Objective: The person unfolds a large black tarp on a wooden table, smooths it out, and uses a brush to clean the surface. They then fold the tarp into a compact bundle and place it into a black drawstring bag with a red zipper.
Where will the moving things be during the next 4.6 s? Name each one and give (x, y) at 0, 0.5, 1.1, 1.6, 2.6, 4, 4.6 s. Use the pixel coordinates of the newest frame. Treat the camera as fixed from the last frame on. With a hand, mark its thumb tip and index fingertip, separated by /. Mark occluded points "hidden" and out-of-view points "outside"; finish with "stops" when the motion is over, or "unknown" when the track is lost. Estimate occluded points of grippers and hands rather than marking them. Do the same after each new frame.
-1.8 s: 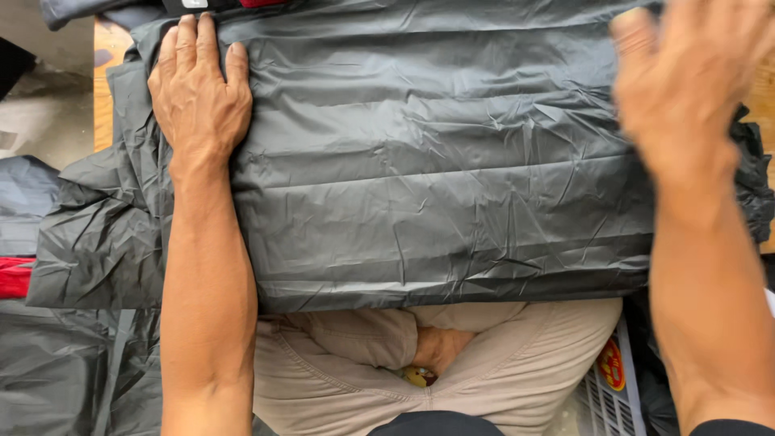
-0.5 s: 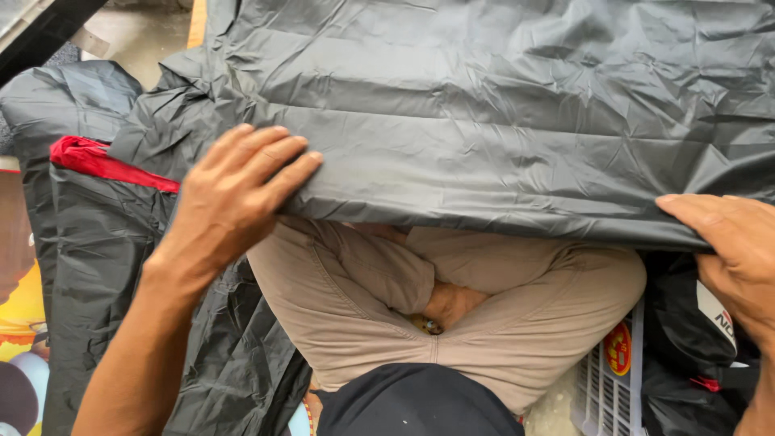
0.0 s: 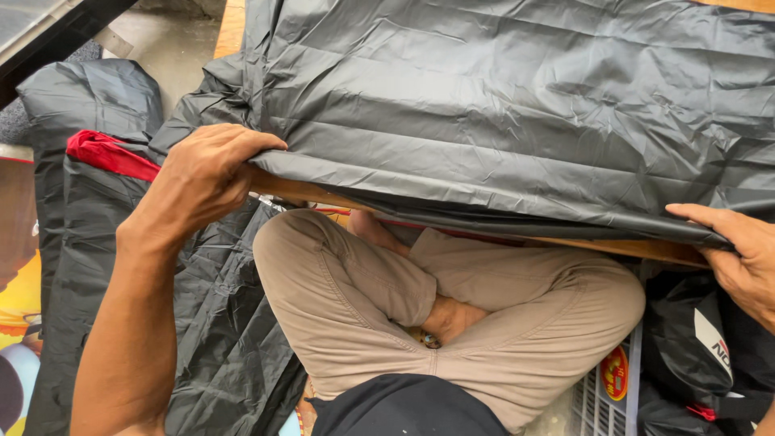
large black tarp: (484, 121) (479, 143) (488, 138) (482, 141) (480, 140) (468, 141) (470, 152)
left hand: (234, 180)/(280, 150) (224, 208)/(271, 172) (253, 137)/(240, 130) (262, 119)/(250, 129) (353, 219)/(352, 117) (317, 223)/(337, 142) (324, 207)/(325, 139)
right hand: (698, 241)/(673, 216) (685, 279)/(688, 253) (721, 229)/(728, 228) (655, 185)/(676, 191) (639, 266)/(649, 172) (658, 250)/(635, 208) (660, 240)/(656, 205)

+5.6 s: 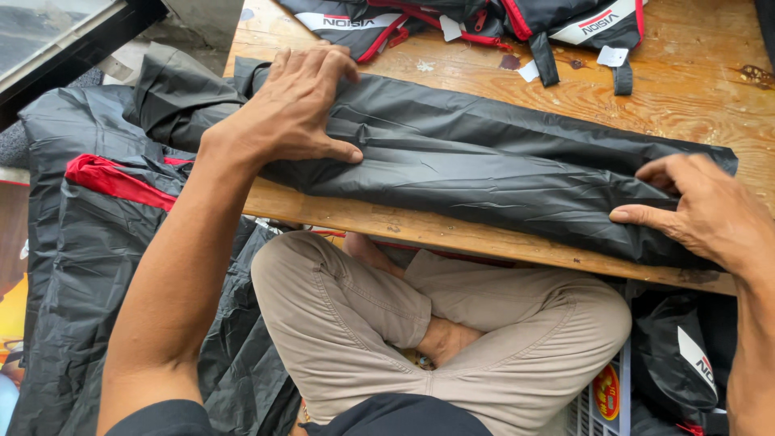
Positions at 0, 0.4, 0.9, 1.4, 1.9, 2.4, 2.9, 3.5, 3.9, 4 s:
large black tarp: (454, 163) (463, 159) (455, 185) (455, 201) (445, 190) (443, 186) (446, 184) (402, 186) (390, 185) (394, 184)
left hand: (358, 170)/(354, 91) (357, 184)/(373, 83) (353, 182)/(347, 146) (348, 168)/(340, 192) (333, 169)/(394, 181) (335, 169)/(392, 177) (337, 177)/(391, 182) (253, 183)/(285, 131) (247, 140)/(243, 165) (245, 139)/(238, 160)
right hand: (619, 223)/(645, 180) (610, 229)/(652, 102) (619, 218)/(639, 178) (610, 265)/(598, 220) (618, 233)/(621, 208) (643, 285)/(665, 243) (555, 124)/(615, 72) (437, 202)/(472, 143) stops

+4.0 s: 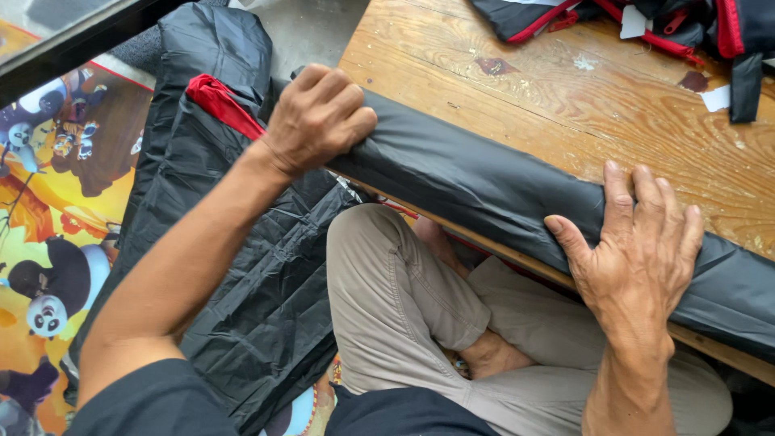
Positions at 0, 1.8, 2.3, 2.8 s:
large black tarp: (515, 196) (663, 260) (650, 258) (629, 247)
left hand: (374, 106)/(358, 126) (585, 303)/(603, 219) (584, 286)/(632, 262) (588, 287)/(637, 273)
right hand: (554, 231)/(619, 175) (757, 279)/outside unknown

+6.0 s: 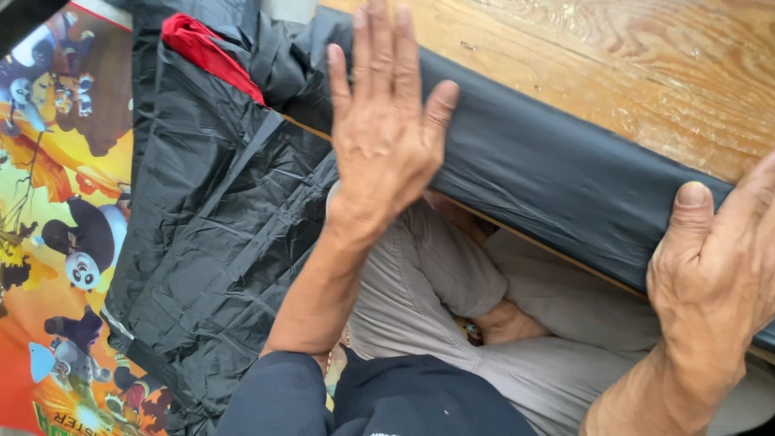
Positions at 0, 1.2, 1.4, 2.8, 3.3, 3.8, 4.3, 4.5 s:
large black tarp: (581, 194) (689, 235) (655, 224) (579, 203) (559, 183) (489, 134) (479, 140) (464, 146)
left hand: (451, 93)/(398, 25) (681, 210)/(706, 140) (629, 300)/(708, 245) (681, 309)/outside (654, 310)/(755, 277) (662, 342)/(723, 329) (674, 343)/(731, 323) (605, 366)/(635, 331)

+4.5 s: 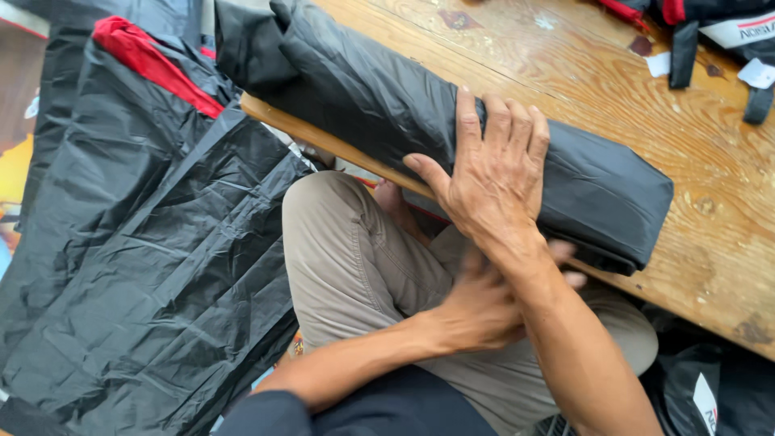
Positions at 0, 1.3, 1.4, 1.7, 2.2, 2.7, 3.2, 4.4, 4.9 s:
large black tarp: (430, 127) (599, 164) (596, 178) (644, 185) (647, 180) (615, 173) (608, 164) (580, 202) (597, 192)
left hand: (548, 313)/(567, 276) (548, 156)/(578, 71) (545, 168)/(578, 98) (569, 190)/(574, 138) (604, 194)/(610, 122) (637, 149)/(586, 146) (687, 127)/(593, 112) (677, 137)/(637, 127) (688, 115)/(651, 130)
right hand: (407, 161)/(470, 98) (522, 183)/(548, 189) (548, 210)/(545, 184) outside/(732, 141) (711, 182)/(767, 175) (687, 146)/outside (714, 120)/outside (702, 158)/(727, 134) (726, 132)/(730, 124)

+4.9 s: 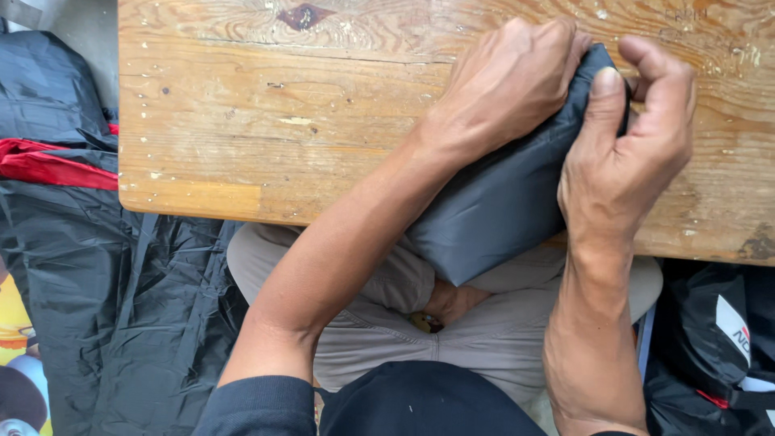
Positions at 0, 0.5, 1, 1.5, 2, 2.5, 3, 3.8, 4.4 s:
large black tarp: (509, 176) (501, 146) (499, 151) (517, 157) (523, 167) (525, 167) (523, 173) (598, 185) (533, 247)
left hand: (586, 49)/(559, 72) (586, 148)/(528, 31) (418, 226)/(449, 175) (602, 144)/(558, 80) (559, 153)/(533, 87) (544, 135)/(526, 86) (555, 136)/(519, 106) (589, 248)/(530, 169) (485, 265)/(517, 250)
right hand: (615, 80)/(627, 58) (579, 89)/(562, 58) (607, 96)/(604, 79) (618, 110)/(620, 89) (606, 99)/(626, 32) (582, 97)/(554, 78) (584, 99)/(556, 94) outside/(742, 112) (458, 356)/(518, 323)

